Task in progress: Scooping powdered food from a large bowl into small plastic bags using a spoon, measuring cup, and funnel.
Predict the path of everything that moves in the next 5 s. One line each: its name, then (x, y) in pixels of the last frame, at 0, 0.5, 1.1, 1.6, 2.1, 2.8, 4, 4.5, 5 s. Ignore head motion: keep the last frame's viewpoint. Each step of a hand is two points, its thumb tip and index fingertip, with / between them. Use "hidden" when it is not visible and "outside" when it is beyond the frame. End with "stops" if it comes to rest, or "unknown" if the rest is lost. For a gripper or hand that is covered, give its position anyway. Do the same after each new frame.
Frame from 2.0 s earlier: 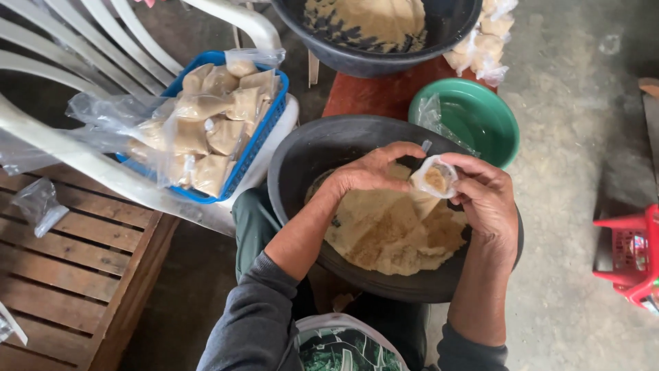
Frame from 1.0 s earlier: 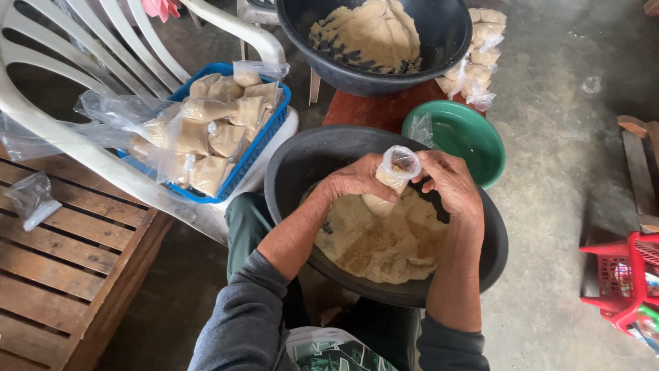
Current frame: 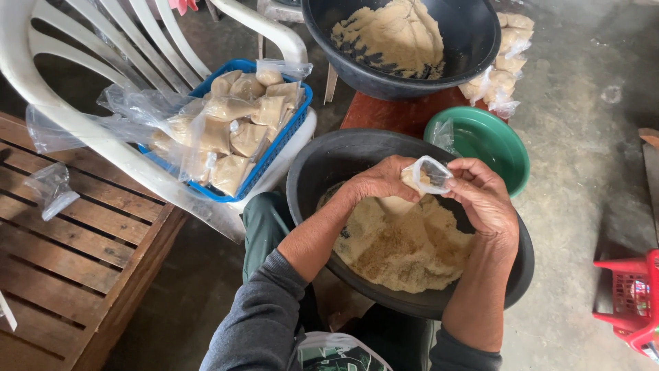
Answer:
small clear plastic bag of tan powder: (416, 183) (420, 186) (413, 172) (429, 170) (419, 173) (413, 179) (412, 172) (399, 177) (399, 193)
left hand: (423, 206)/(429, 180) (421, 209)/(426, 186) (428, 183)/(429, 148) (424, 181)/(433, 136) (416, 145)/(404, 163) (413, 156)/(406, 155) (420, 179)/(432, 139) (425, 160)/(426, 152) (430, 182)/(432, 179)
right hand: (448, 180)/(452, 164) (461, 175)/(463, 162) (426, 194)/(440, 156) (398, 202)/(407, 170) (398, 204)/(407, 175) (398, 206)/(405, 181) (393, 210)/(398, 188) (408, 190)/(418, 152) (417, 178)/(424, 162)

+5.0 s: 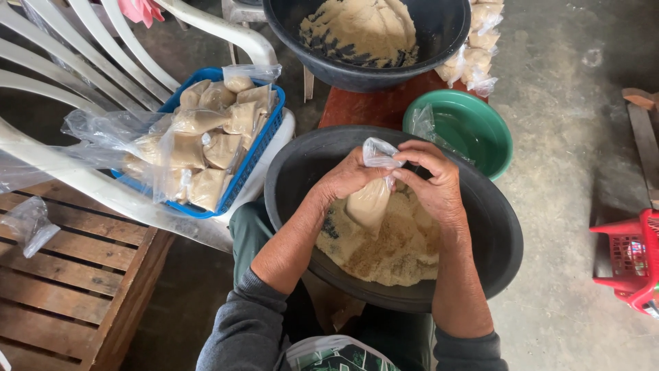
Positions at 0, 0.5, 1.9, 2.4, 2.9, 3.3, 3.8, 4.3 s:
small clear plastic bag of tan powder: (373, 190) (374, 200) (398, 181) (388, 182) (402, 185) (384, 175) (398, 185) (403, 186)
left hand: (402, 175)/(405, 171) (405, 183)/(403, 190) (404, 167)/(398, 161) (396, 156)/(389, 153) (389, 158)/(395, 152) (389, 153)/(384, 142) (393, 160)/(394, 154) (397, 204)/(404, 142)
right hand: (389, 172)/(394, 156) (409, 158)/(407, 158) (429, 158)/(434, 153) (415, 164)/(419, 155) (423, 162)/(423, 153) (416, 160)/(414, 153) (424, 160)/(422, 152) (422, 160)/(425, 154)

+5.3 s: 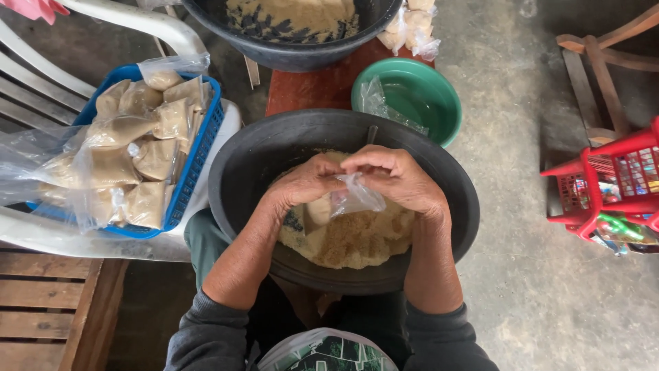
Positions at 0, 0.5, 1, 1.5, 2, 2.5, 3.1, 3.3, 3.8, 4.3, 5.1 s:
small clear plastic bag of tan powder: (335, 202) (334, 208) (338, 188) (341, 178) (346, 176) (369, 178) (344, 156) (350, 156) (363, 163) (348, 199) (338, 227)
left hand: (352, 190)/(352, 194) (359, 196)/(345, 207) (351, 170)/(351, 178) (345, 153)/(344, 168) (349, 157)/(352, 167) (384, 162)/(371, 172) (353, 135)/(348, 149) (368, 141)/(365, 155) (365, 206)/(365, 163) (365, 208)/(375, 178) (381, 209)/(368, 234)
right hand: (354, 181)/(341, 165) (370, 183)/(375, 177) (384, 155)/(387, 151) (386, 146)/(390, 140) (361, 150)/(369, 137) (408, 138)/(398, 116) (365, 168)/(373, 124) (335, 185)/(338, 169) (356, 138)/(358, 141) (348, 148)/(338, 160) (337, 155)/(317, 166)

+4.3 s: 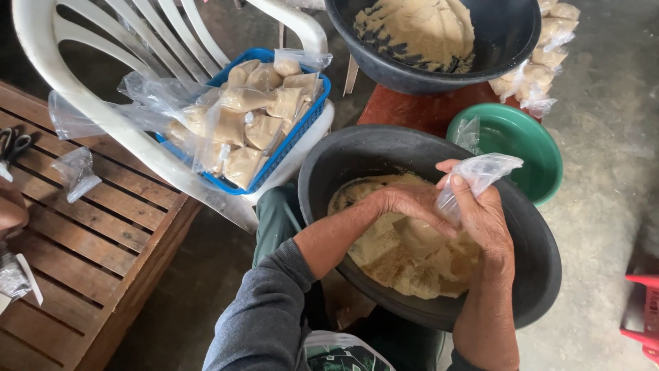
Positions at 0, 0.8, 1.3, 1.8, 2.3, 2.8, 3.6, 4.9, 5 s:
small clear plastic bag of tan powder: (432, 222) (418, 245) (429, 185) (427, 168) (419, 185) (456, 205) (455, 216) (423, 191) (424, 189)
left hand: (448, 236)/(463, 212) (470, 243)/(444, 262) (446, 176)/(439, 190) (427, 118)/(443, 146) (437, 147)/(440, 159) (466, 242)/(464, 217) (458, 239)/(455, 236) (463, 170)/(466, 158) (457, 162)/(462, 169)
right hand: (455, 174)/(437, 183) (442, 177)/(415, 182) (512, 186)/(502, 182) (474, 161)/(430, 160) (463, 167)/(461, 150) (476, 173)/(451, 191) (494, 177)/(458, 195) (401, 207)/(410, 190) (404, 210)/(412, 189)

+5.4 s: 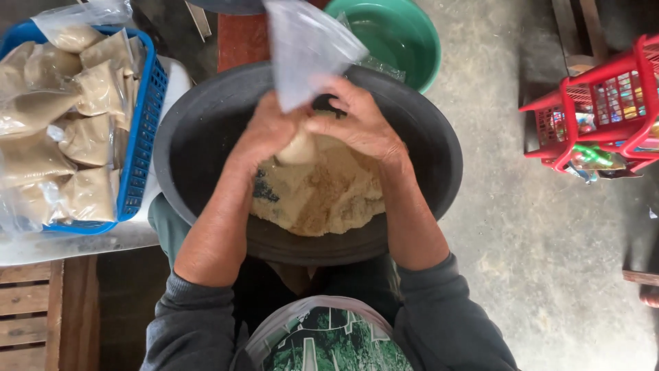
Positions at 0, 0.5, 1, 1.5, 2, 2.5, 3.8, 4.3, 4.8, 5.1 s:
small clear plastic bag of tan powder: (297, 142) (344, 99) (371, 85) (308, 114) (288, 123) (289, 129) (280, 124) (299, 160) (322, 134) (369, 91)
left hand: (321, 106)/(319, 108) (344, 138)/(340, 137) (339, 139)/(335, 143) (308, 87)/(307, 113) (272, 66)/(298, 87) (289, 71)/(311, 99) (262, 65)/(289, 88) (334, 125)/(327, 116) (334, 142)/(326, 129) (327, 132)/(322, 134)
right hand: (299, 132)/(307, 81) (342, 82)/(323, 120) (349, 85)/(351, 119) (401, 57)/(379, 103) (300, 129)/(300, 94) (268, 160)/(278, 135) (293, 125)/(302, 130) (285, 143)/(284, 99) (334, 94)/(325, 130) (336, 104)/(349, 124)

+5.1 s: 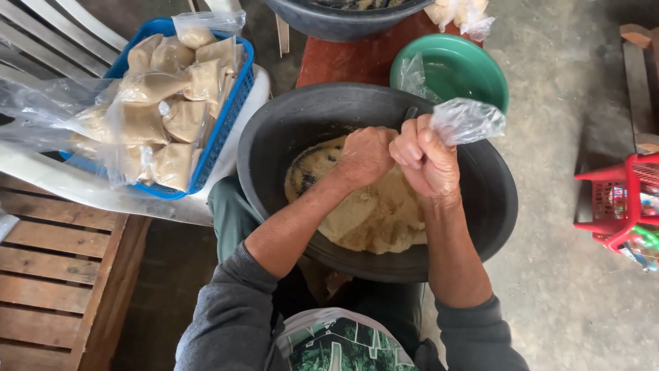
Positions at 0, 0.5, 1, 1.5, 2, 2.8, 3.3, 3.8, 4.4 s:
small clear plastic bag of tan powder: (448, 126) (394, 150) (390, 149) (367, 148) (367, 193) (353, 185) (359, 197) (384, 171) (366, 145)
left hand: (394, 155)/(388, 157) (385, 157)/(384, 151) (380, 151)/(378, 150) (380, 123)/(378, 136) (400, 174)/(387, 182) (396, 163)/(379, 182) (406, 178)/(388, 200) (398, 174)/(384, 175) (368, 93)/(381, 114)
right hand: (423, 131)/(427, 150) (503, 100)/(473, 128) (519, 106)/(476, 109) (557, 106)/(495, 81) (396, 126)/(373, 135) (545, 105)/(500, 115) (423, 124)/(389, 133) (486, 104)/(460, 118) (371, 151)/(372, 138)

